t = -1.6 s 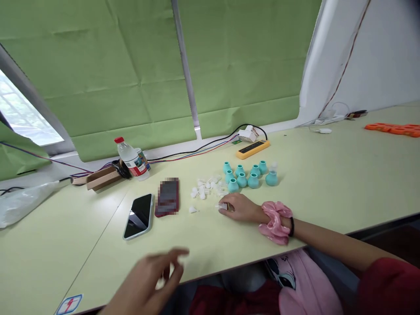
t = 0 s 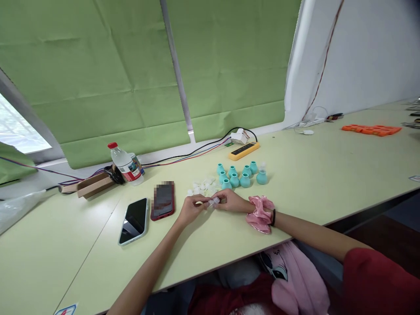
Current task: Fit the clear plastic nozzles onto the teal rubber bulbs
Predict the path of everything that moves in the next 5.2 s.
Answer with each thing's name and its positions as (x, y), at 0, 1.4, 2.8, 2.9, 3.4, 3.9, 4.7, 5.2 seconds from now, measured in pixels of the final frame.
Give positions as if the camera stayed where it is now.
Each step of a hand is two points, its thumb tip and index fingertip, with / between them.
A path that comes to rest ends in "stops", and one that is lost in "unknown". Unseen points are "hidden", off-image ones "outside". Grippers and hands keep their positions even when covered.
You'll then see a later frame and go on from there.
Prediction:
teal rubber bulb: (226, 185) (226, 185) (226, 185) (226, 185) (226, 185) (227, 185) (221, 201) (220, 203)
clear plastic nozzle: (215, 201) (214, 202) (213, 203) (213, 204) (209, 201) (202, 195) (209, 199) (209, 200)
left hand: (210, 204)/(213, 199) (207, 201)/(211, 201) (211, 208)/(212, 201) (212, 209)/(212, 202) (210, 205)/(209, 200) (204, 198)/(203, 189) (205, 200)/(207, 194) (207, 201)/(210, 198)
right hand: (214, 207)/(210, 204) (213, 207)/(209, 204) (212, 206)/(208, 206) (212, 207)/(208, 207) (216, 195)/(216, 183) (225, 187)/(229, 185) (218, 204)/(213, 197) (216, 204)/(213, 200)

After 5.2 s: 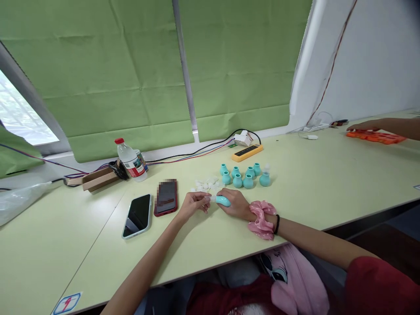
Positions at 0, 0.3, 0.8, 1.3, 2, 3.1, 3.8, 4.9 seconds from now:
teal rubber bulb: (223, 201) (223, 202) (224, 201) (227, 198) (225, 198) (224, 201) (226, 205) (229, 209)
translucent nozzle cap: hidden hidden hidden hidden (203, 194) (209, 196) (210, 204) (210, 204)
left hand: (211, 199)/(213, 197) (212, 200)/(215, 198) (215, 202)/(217, 198) (198, 196)/(200, 192) (204, 195)/(204, 193) (205, 194)/(206, 195) (208, 203)/(212, 203) (209, 200)/(212, 200)
right hand: (219, 203)/(217, 199) (220, 204)/(216, 200) (219, 210)/(219, 207) (218, 195)/(216, 197) (216, 202)/(216, 200) (216, 204)/(219, 203) (219, 210)/(221, 210) (216, 203)/(217, 212)

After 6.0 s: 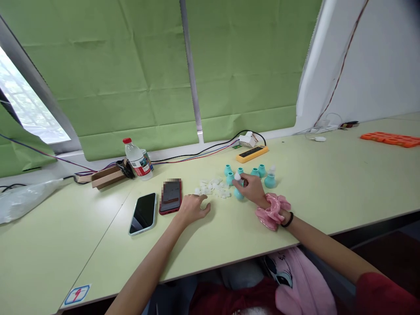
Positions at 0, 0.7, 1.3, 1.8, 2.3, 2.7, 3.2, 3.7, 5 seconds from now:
left hand: (209, 204)/(207, 198) (217, 207)/(221, 194) (214, 204)/(220, 203) (214, 202)/(217, 201) (216, 201)/(215, 198) (217, 201)/(215, 198) (215, 204)/(218, 203) (213, 204)/(217, 203) (216, 207)/(221, 203)
right hand: (234, 181)/(239, 184) (233, 191)/(233, 185) (227, 202)/(217, 200) (225, 205)/(217, 196) (226, 206)/(218, 204) (223, 209)/(218, 205) (223, 209)/(218, 198) (223, 209)/(217, 205) (222, 209)/(217, 202)

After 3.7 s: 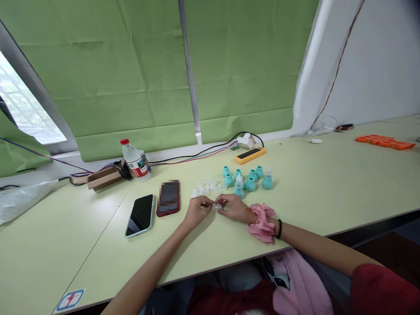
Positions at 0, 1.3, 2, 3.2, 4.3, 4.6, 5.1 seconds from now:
left hand: (211, 206)/(215, 204) (214, 208)/(219, 205) (209, 207)/(217, 204) (206, 205)/(215, 201) (206, 200)/(211, 192) (202, 198)/(205, 188) (232, 178)/(227, 177)

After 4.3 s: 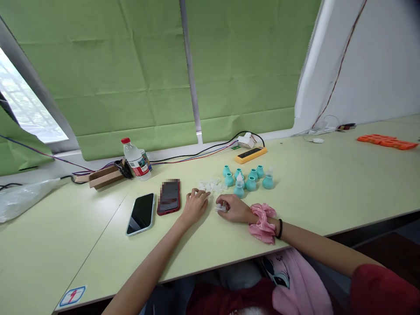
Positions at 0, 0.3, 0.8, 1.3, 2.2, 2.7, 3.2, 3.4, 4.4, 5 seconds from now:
teal rubber bulb: (229, 179) (229, 179) (229, 180) (203, 198) (209, 208) (213, 209) (215, 209) (216, 209) (195, 201) (197, 208)
clear plastic nozzle: (220, 207) (221, 206) (222, 208) (219, 202) (220, 205) (220, 206) (220, 208) (219, 207) (203, 200) (205, 208)
left hand: (207, 200)/(212, 192) (202, 197)/(205, 188) (232, 178)/(228, 176) (203, 196)/(208, 197) (219, 212)/(216, 214) (215, 211)/(213, 211) (211, 210)/(214, 209) (217, 210)/(214, 206) (204, 204)/(204, 201) (206, 215)/(208, 211)
right hand: (221, 211)/(218, 207) (221, 211)/(215, 203) (221, 212)/(219, 207) (218, 206)/(219, 198) (220, 207)/(220, 202) (220, 203)/(221, 209) (218, 203)/(223, 211) (216, 198)/(221, 211) (215, 207)/(214, 204) (213, 213)/(210, 212)

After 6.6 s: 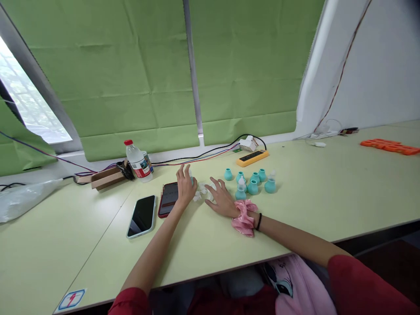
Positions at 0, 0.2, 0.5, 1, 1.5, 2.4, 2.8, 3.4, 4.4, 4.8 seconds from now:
clear plastic nozzle: hidden hidden hidden (215, 207) (215, 206) (210, 214) (209, 211) (210, 209) stops
left hand: (193, 178)/(191, 165) (203, 194)/(207, 192) (199, 197)/(206, 191) (199, 200)/(199, 198) (197, 199)/(198, 198) (202, 198)/(200, 197) (209, 199)/(208, 205) (207, 207)/(210, 209) (207, 205)/(208, 205) (207, 206)/(210, 205)
right hand: (208, 200)/(206, 186) (207, 200)/(207, 192) (212, 206)/(205, 194) (216, 210)/(214, 205) (213, 208)/(211, 206) (215, 218)/(208, 214) (214, 214)/(210, 211) (212, 211)/(208, 209) (212, 208)/(209, 206) (212, 207)/(210, 206)

